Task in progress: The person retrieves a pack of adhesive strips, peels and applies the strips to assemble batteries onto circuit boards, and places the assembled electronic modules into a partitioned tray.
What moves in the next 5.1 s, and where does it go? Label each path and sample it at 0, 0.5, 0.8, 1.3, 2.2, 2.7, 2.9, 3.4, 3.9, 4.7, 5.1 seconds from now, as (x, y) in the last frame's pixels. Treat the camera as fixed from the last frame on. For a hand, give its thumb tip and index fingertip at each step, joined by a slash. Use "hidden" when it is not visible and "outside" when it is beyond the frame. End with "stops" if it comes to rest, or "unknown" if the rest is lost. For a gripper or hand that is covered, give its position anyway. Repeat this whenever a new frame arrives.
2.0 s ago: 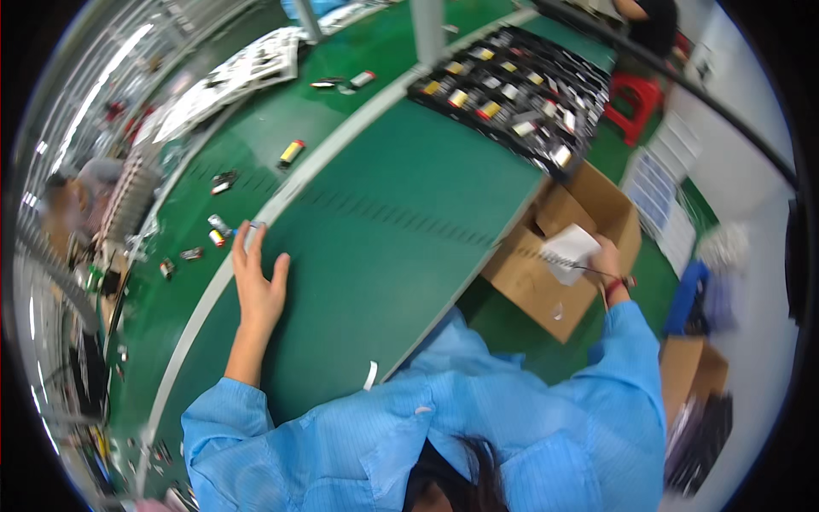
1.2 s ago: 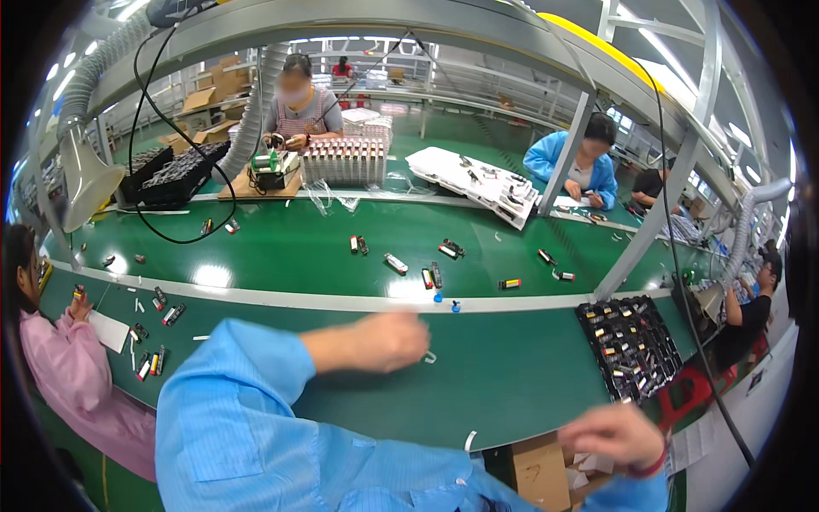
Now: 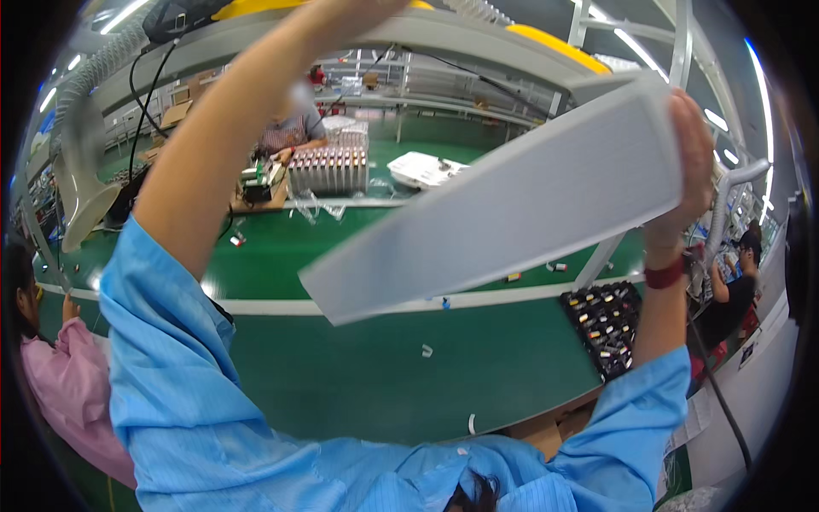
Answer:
long white adhesive strip sheet: (454, 233) (308, 311) (273, 355) (190, 363) (322, 358) (323, 354) (320, 356) (317, 365) (344, 335) (383, 317) (386, 322)
short white adhesive strip sheet: (627, 154) (436, 290) (387, 322) (410, 341) (441, 366) (430, 355) (435, 347) (458, 352) (464, 311) stops
blue push pin magnet: (430, 296) (430, 296) (430, 296) (430, 296) (430, 296) (430, 296) (430, 296) (430, 296) (430, 296) (351, 290) (337, 291)
left hand: outside (313, 297)/(320, 287) (279, 342)/(277, 337) (170, 344)/(165, 344) (401, 352)/(392, 356) (397, 346)/(386, 352) (396, 344)/(385, 352) (388, 338)/(377, 345) (416, 322)/(418, 310) (415, 347)/(412, 313) (414, 348)/(412, 316)
right hand: (657, 139)/(681, 105) (446, 296)/(417, 271) (328, 356)/(320, 325) (425, 329)/(418, 311) (408, 368)/(422, 369) (398, 362)/(409, 362) (399, 363)/(406, 356) (420, 384)/(422, 377) (445, 292)/(457, 284) (346, 293)/(354, 289) (333, 295)/(342, 291)

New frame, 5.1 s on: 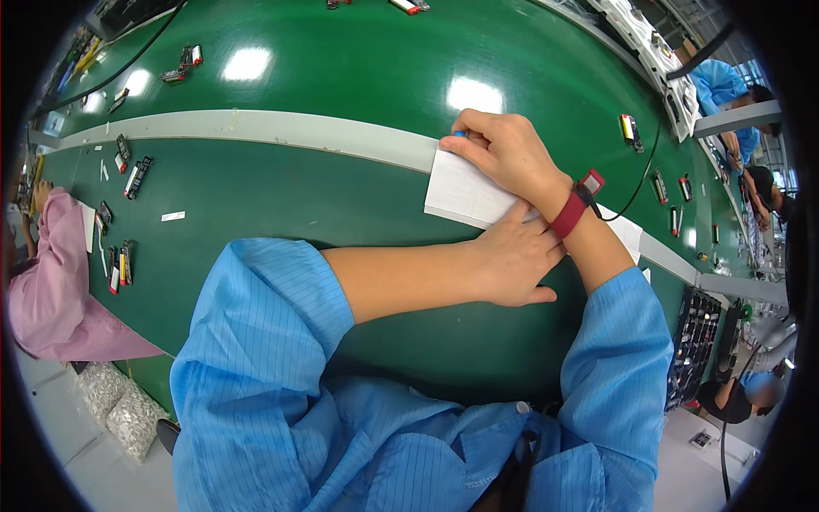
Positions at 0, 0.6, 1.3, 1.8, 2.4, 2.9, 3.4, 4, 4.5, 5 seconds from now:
black circuit board with battery: (409, 5) (409, 5) (409, 5) (409, 5) (409, 5) (409, 5) (485, 29) (569, 180) (577, 183) (583, 200)
left hand: (553, 294)/(569, 233) (555, 294)/(570, 238) (579, 297)/(609, 257) (540, 240)/(571, 207) (503, 225)/(539, 195) (538, 140)/(528, 130) (488, 17)/(502, 19) (578, 177)/(565, 182) (578, 181)/(582, 180) (582, 194)/(585, 194)
right hand: (450, 144)/(468, 138) (456, 149)/(472, 140) (628, 206)/(631, 212) (626, 212)/(631, 217) (613, 208)/(616, 212) (612, 214)/(614, 214) (611, 217)/(615, 216) (619, 244)/(611, 219) (613, 227)/(607, 210) (680, 244)/(684, 234)

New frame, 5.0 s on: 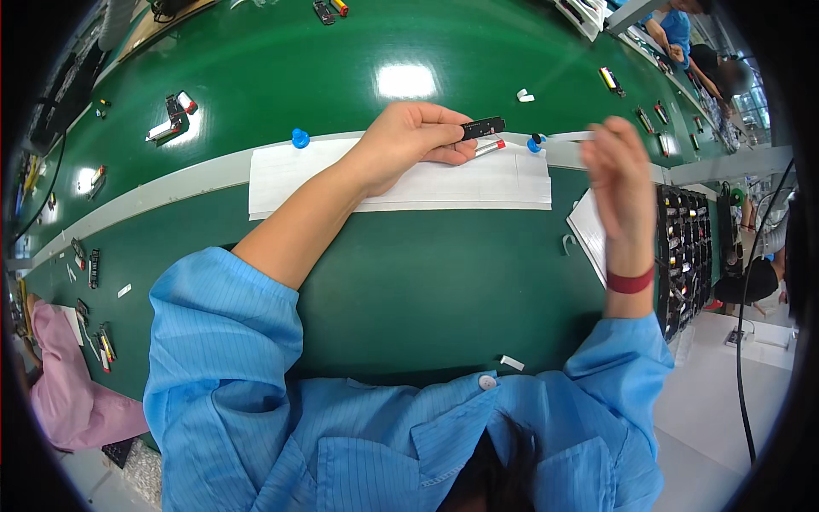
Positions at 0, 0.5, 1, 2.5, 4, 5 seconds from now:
black circuit board with battery: (481, 134) (467, 129) (461, 126) (492, 129) (465, 147) (504, 109)
small white adhesive strip: (572, 136) (485, 127) (475, 132) hidden (481, 160) (585, 63)
left hand: (459, 127)/(470, 126) (456, 119)/(474, 129) (457, 123)/(473, 131) (489, 163)/(481, 177) (480, 159)/(495, 166) (493, 139)/(510, 142)
right hand: (604, 135)/(606, 122) (512, 124)/(523, 121) (505, 129)/(519, 126) (501, 148)/(508, 138) (502, 154)/(515, 138) (590, 99)/(604, 82)

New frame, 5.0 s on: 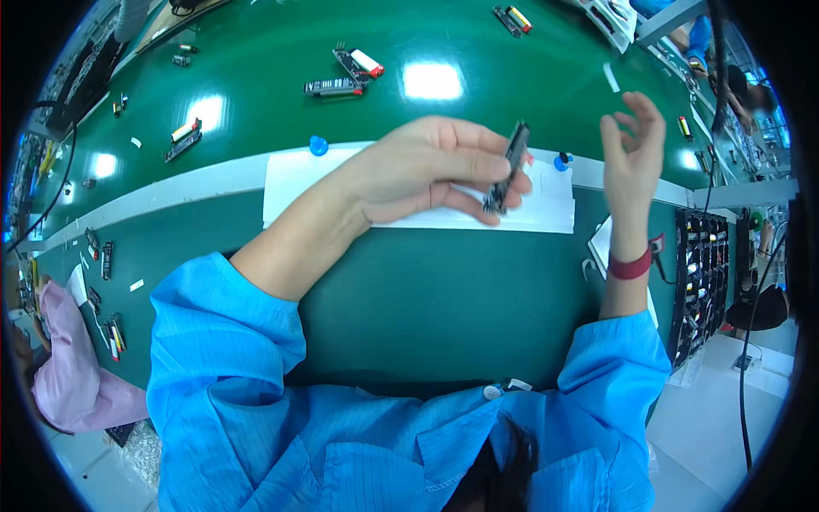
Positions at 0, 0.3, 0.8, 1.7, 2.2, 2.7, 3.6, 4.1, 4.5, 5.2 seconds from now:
black circuit board with battery: (508, 169) (514, 167) (514, 171) (499, 177) (506, 181) (506, 174) (587, 111) (659, 149) stops
black circuit board with battery: (358, 63) (358, 63) (358, 63) (358, 63) (358, 63) (358, 63) (358, 63) (531, 99) (521, 201) (529, 223)
small white adhesive strip: (610, 77) (678, 135) stops
left hand: (508, 162)/(526, 162) (473, 133)/(501, 137) (498, 176)/(504, 152) (503, 177)/(506, 158) (503, 179)/(512, 159) (507, 196)/(516, 163) (496, 87)/(521, 75) (509, 95)/(516, 74) (513, 193)/(514, 187) (523, 210)/(526, 202)
right hand: (614, 116)/(630, 98) (548, 154)/(526, 112) (521, 161)/(532, 126) (520, 159)/(531, 129) (527, 164)/(535, 126) (521, 161)/(537, 127) (603, 97)/(607, 100) (565, 156)/(568, 137) (558, 160)/(566, 147) (555, 154)/(564, 154)

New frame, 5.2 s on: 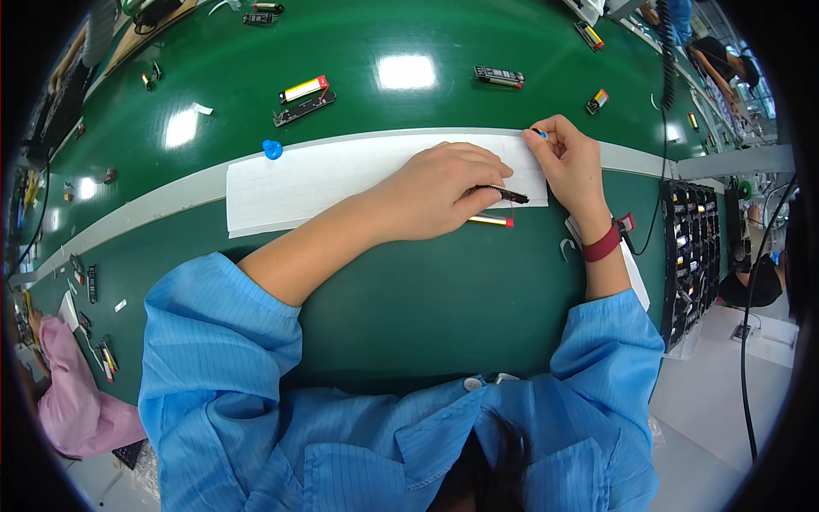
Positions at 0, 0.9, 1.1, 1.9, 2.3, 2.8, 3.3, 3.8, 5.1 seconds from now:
black circuit board with battery: (496, 206) (484, 140) (481, 138) (473, 200) (493, 216) (481, 149) (477, 148) (482, 149) (493, 161)
small white adhesive strip: hidden hidden (538, 142) (538, 148) (520, 146) (508, 147) (485, 145) (487, 148) (597, 63)
left hand: (495, 194)/(499, 185) (470, 132)/(484, 127) (465, 125)/(483, 127) (474, 165)/(499, 161) (497, 191)/(513, 157) (469, 143)/(487, 146) (464, 137)/(490, 140) (478, 155)/(495, 149) (483, 161)/(506, 159)
right hand: (528, 134)/(538, 133) (565, 160)/(568, 146) (581, 137)/(590, 120) (544, 128)/(549, 117) (526, 133)/(538, 129) (543, 125)/(551, 118) (516, 126)/(530, 126) (511, 133)/(529, 132) (572, 106)/(575, 80)

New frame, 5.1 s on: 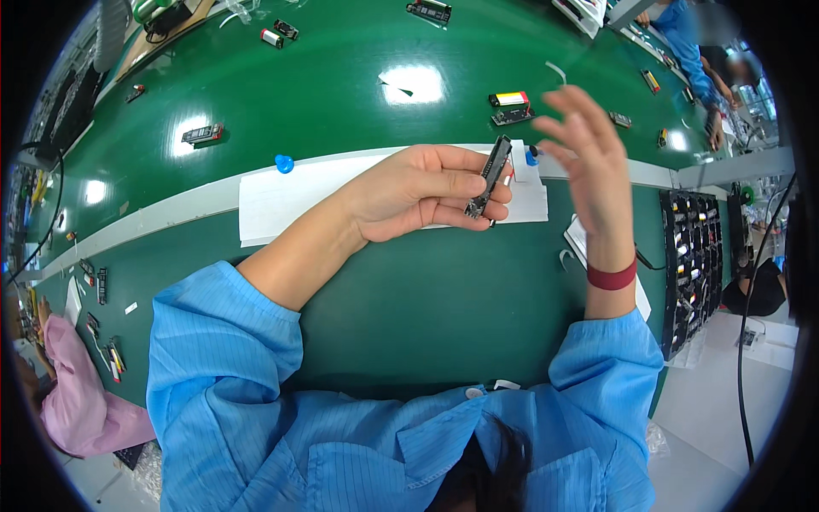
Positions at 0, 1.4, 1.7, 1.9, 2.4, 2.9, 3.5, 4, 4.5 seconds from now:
black circuit board with battery: (491, 178) (502, 170) (498, 172) (498, 173) (500, 178) (508, 94) (548, 100) stops
black circuit board with battery: (511, 108) (511, 108) (511, 108) (511, 108) (511, 108) (544, 86) (572, 69) (470, 182) (514, 196)
left hand: (483, 177)/(506, 174) (489, 184)/(499, 155) (485, 188)/(495, 165) (486, 190)/(496, 165) (496, 207)/(509, 192) (601, 125)/(608, 117) (559, 67)/(567, 58) (447, 188)/(456, 164) (495, 175)/(506, 176)
right hand: (570, 121)/(574, 95) (507, 162)/(522, 118) (503, 161)/(517, 119) (503, 160)/(516, 119) (517, 144)/(514, 135) (557, 98)/(560, 99) (542, 171)/(541, 149) (524, 158)/(519, 133) (533, 158)/(523, 138)

